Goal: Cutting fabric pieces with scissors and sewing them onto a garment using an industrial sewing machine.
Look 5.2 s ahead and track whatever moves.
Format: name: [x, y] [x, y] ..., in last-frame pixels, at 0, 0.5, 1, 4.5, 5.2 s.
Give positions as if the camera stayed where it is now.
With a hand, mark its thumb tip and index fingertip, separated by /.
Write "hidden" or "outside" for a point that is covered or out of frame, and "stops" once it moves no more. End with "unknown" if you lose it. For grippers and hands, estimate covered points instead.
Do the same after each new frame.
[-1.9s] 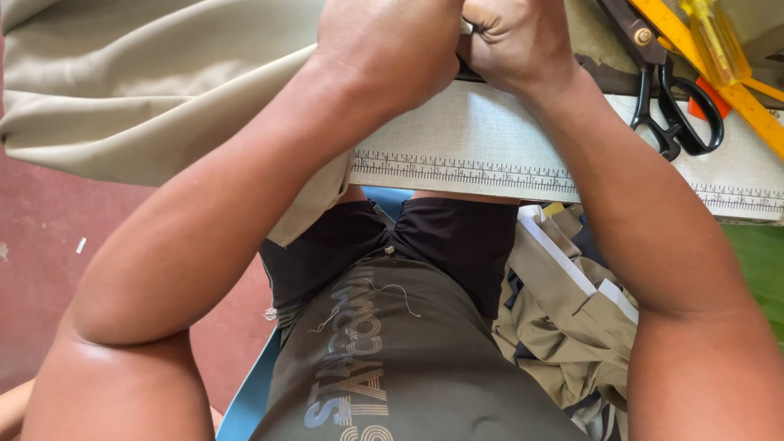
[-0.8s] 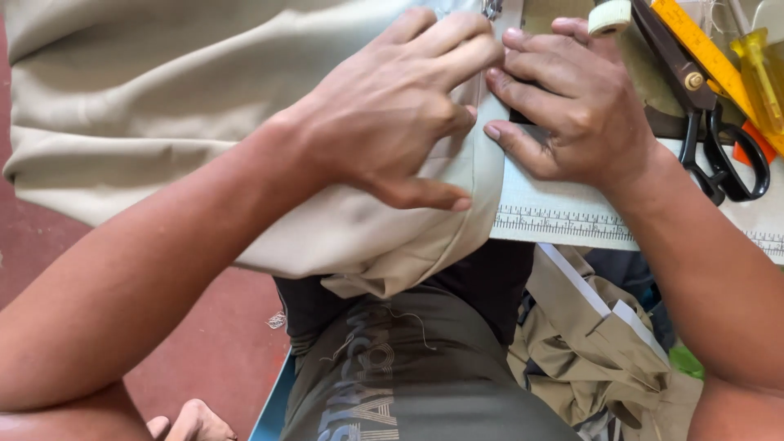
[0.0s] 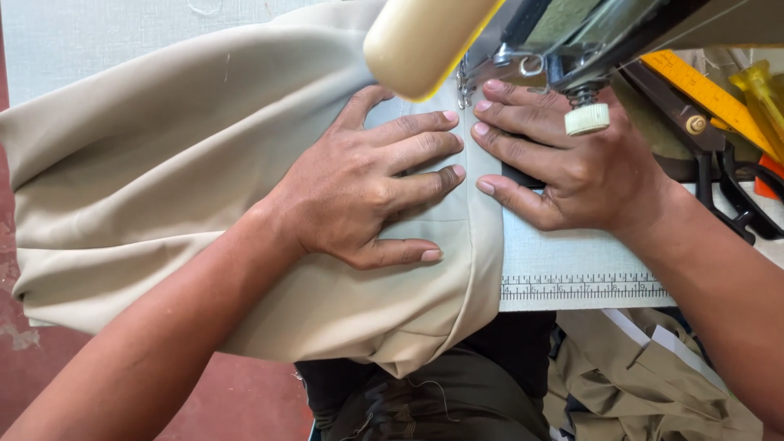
beige trousers: [245, 172] [241, 162] [267, 182] [230, 241] [261, 211]
left hand: [447, 255]/[456, 182] [443, 237]/[459, 163] [543, 283]/[458, 201] [492, 156]/[527, 207] [499, 232]/[493, 222]
right hand: [478, 175]/[471, 133] [483, 156]/[477, 114] [502, 134]/[471, 130] [529, 169]/[512, 139] [484, 184]/[486, 154]

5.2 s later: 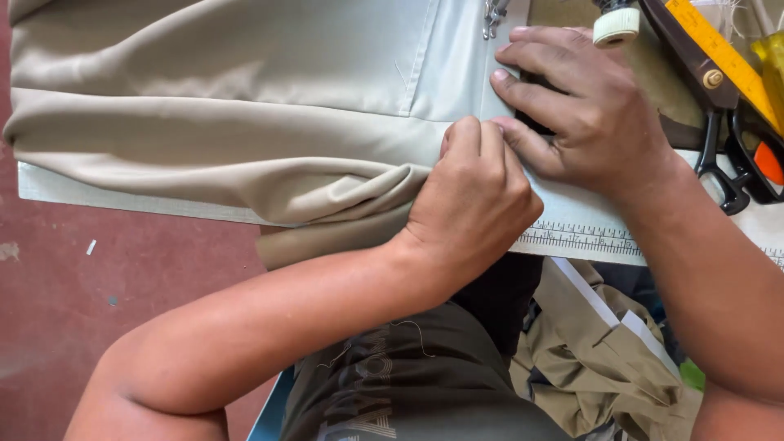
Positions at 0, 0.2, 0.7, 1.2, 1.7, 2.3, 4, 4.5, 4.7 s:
beige trousers: [263, 104] [262, 105] [280, 91] [280, 73] [272, 60] [291, 52] [255, 46] [246, 66] [224, 71]
left hand: [496, 165]/[491, 158] [523, 259]/[472, 208] [446, 237]/[473, 142] [457, 207]/[475, 129] [471, 187]/[471, 107] [463, 178]/[481, 101] [448, 144]/[459, 58] [442, 145]/[444, 70] [420, 162]/[415, 99]
right hand: [489, 111]/[496, 81] [484, 123]/[499, 84] [487, 126]/[500, 82] [489, 111]/[504, 59] [509, 85]/[513, 34] [494, 116]/[504, 74] unknown

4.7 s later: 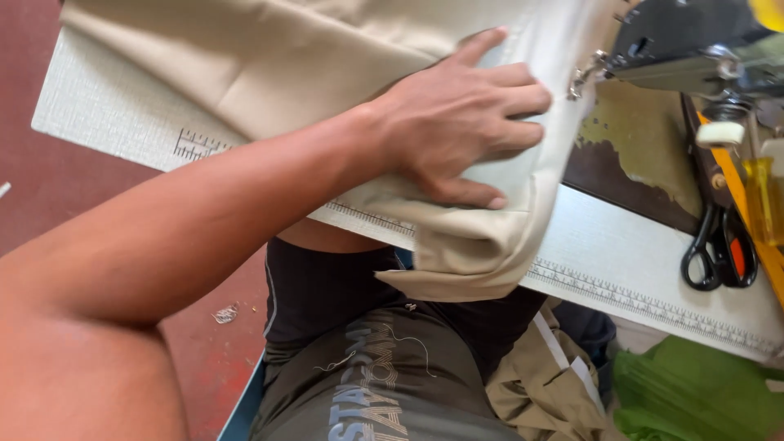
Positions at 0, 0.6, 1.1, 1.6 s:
beige trousers: [331, 74] [301, 129] [308, 131] [289, 179]
left hand: [502, 209]/[508, 151] [405, 259]/[418, 241] [387, 253]/[388, 252] [383, 377]/[369, 321]

